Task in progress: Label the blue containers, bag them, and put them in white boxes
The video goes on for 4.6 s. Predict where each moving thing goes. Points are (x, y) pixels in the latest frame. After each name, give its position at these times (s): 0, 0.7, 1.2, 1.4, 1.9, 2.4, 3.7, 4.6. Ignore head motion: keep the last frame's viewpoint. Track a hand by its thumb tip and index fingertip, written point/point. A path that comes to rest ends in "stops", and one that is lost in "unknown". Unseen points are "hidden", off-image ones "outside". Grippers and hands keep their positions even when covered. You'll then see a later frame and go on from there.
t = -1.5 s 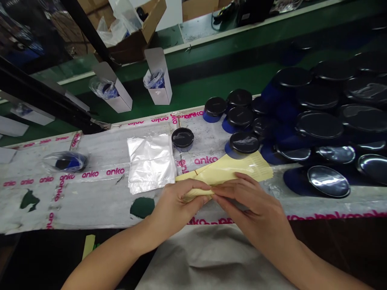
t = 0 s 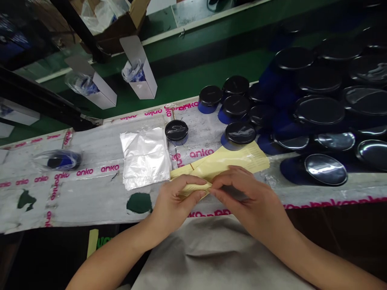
yellow label sheet: (213, 170) (212, 171) (212, 169) (207, 178) (220, 173) stops
blue container with black lid: (177, 132) (177, 132) (177, 132) (177, 132) (177, 136) (178, 143) (180, 143) (176, 130)
left hand: (205, 191)/(206, 185) (204, 192)/(206, 183) (205, 193)/(204, 184) (201, 202)/(199, 178) (175, 151)/(175, 112) (183, 150)/(182, 120) (184, 151)/(182, 129) (138, 153)/(129, 155)
right hand: (214, 185)/(213, 191) (216, 188)/(209, 190) (214, 186)/(213, 194) (212, 171)/(208, 165) (181, 145)/(167, 114) (183, 147)/(183, 150) (183, 135)/(190, 131) (157, 177)/(150, 175)

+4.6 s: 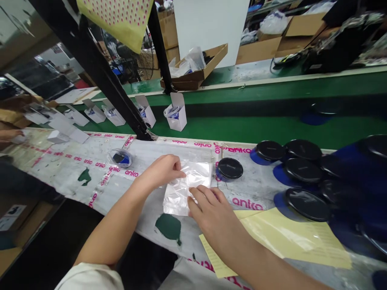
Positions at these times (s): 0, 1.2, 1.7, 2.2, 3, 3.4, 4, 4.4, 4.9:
clear plastic bag: (187, 184) (187, 184) (187, 184) (188, 181) (203, 180) (229, 230) (237, 222) (228, 180) (228, 166)
left hand: (185, 175)/(177, 174) (190, 178)/(187, 164) (171, 152)/(162, 140) (178, 161)/(179, 163) (209, 169)/(200, 163) (239, 226)/(233, 200) (230, 191)/(218, 198) (223, 156)/(217, 162) (212, 158)/(218, 153)
right hand: (194, 205)/(188, 200) (194, 207)/(188, 202) (194, 207)/(188, 204) (192, 211)/(187, 199) (225, 178)/(217, 164) (233, 205)/(231, 199) (254, 192)/(255, 188) (250, 172)/(242, 160) (244, 178)/(240, 156)

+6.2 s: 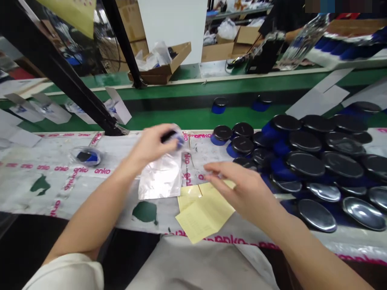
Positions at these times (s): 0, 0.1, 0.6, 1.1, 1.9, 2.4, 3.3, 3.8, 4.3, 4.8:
yellow label sheet: (209, 212) (209, 212) (219, 194) (224, 190) (221, 191) (223, 191) (216, 214) stops
blue container with black lid: (172, 138) (143, 134) (123, 145) stops
clear plastic bag: (174, 136) (144, 132) (122, 143) stops
blue container with black lid: (219, 105) (219, 105) (219, 105) (219, 105) (219, 105) (219, 105) (186, 118) (190, 157) (193, 164) (193, 167)
left hand: (174, 142)/(178, 136) (148, 137)/(149, 132) (204, 214)/(212, 191) (212, 207)/(215, 207) (220, 207)/(224, 204) (214, 206)/(222, 196) (180, 147)/(175, 135) (197, 174)/(190, 137) (201, 183)/(197, 158) (202, 184)/(197, 161)
right hand: (210, 173)/(202, 168) (207, 201)/(201, 193) (215, 214)/(214, 211) (223, 208)/(212, 200) (229, 204)/(222, 207) (239, 191)/(233, 191) (194, 125)/(181, 102) (204, 160)/(180, 148) (198, 168)/(196, 172) (200, 169)/(198, 171)

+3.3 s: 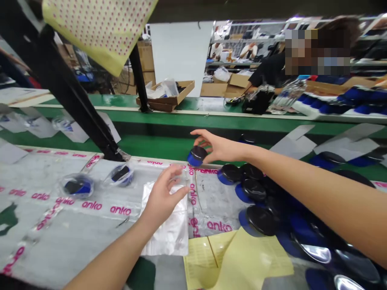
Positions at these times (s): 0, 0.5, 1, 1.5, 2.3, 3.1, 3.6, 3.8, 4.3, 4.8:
blue container with black lid: (197, 155) (206, 208) (207, 215) (207, 217) (210, 221) (209, 220) (210, 221) (210, 221) (202, 209) (202, 203)
left hand: (190, 187)/(184, 171) (208, 222)/(199, 174) (212, 235)/(208, 202) (214, 237)/(208, 206) (214, 238)/(211, 210) (212, 232)/(208, 210) (212, 229)/(210, 210) (212, 232)/(212, 210) (190, 215)/(194, 189) (159, 191)/(158, 190)
right hand: (203, 161)/(190, 135) (220, 210)/(193, 194) (212, 219)/(208, 223) (214, 219)/(210, 221) (213, 222)/(213, 225) (212, 223)/(210, 225) (214, 223)/(211, 226) (214, 222)/(221, 223) (204, 217)/(201, 195) (171, 244)/(161, 230)

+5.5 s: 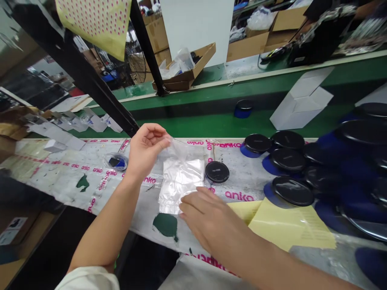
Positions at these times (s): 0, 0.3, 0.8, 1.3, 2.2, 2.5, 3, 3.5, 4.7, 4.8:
blue container with black lid: (216, 173) (216, 173) (216, 173) (216, 173) (214, 168) (214, 167) (156, 125) hidden (130, 148) (130, 148)
clear plastic bag: (178, 161) (189, 174) (211, 216) (217, 184) (213, 163) (215, 170) (158, 123) hidden (129, 147) (129, 147)
left hand: (169, 140)/(163, 132) (203, 168)/(194, 161) (204, 216)/(191, 203) (206, 169)/(200, 173) (218, 166)/(206, 142) (225, 170)/(214, 153) (165, 132)/(159, 119) unknown
right hand: (192, 212)/(181, 209) (200, 172)/(200, 152) (227, 187)/(218, 195) (231, 173)/(231, 177) (217, 174)/(222, 154) (223, 165)/(217, 159) (245, 168)/(237, 157) (260, 167)/(248, 165) (271, 201)/(266, 209) (272, 198)/(265, 204)

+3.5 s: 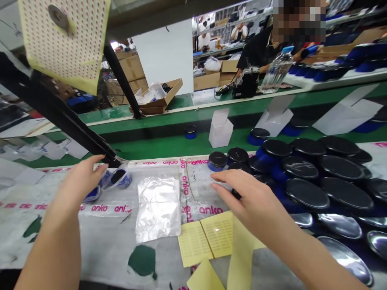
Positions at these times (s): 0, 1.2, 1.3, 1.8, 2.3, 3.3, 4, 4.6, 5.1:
yellow label sheet: (241, 254) (244, 237) (241, 232) (204, 191) (212, 201) (239, 234) stops
blue container with black lid: (190, 131) (190, 131) (190, 131) (190, 131) (190, 131) (192, 185) (191, 195) stops
right hand: (216, 183)/(209, 182) (227, 212)/(226, 220) (228, 209)/(226, 215) (216, 206)/(211, 198) (221, 212)/(213, 216) (189, 191)/(195, 167) (197, 199)/(195, 203) stops

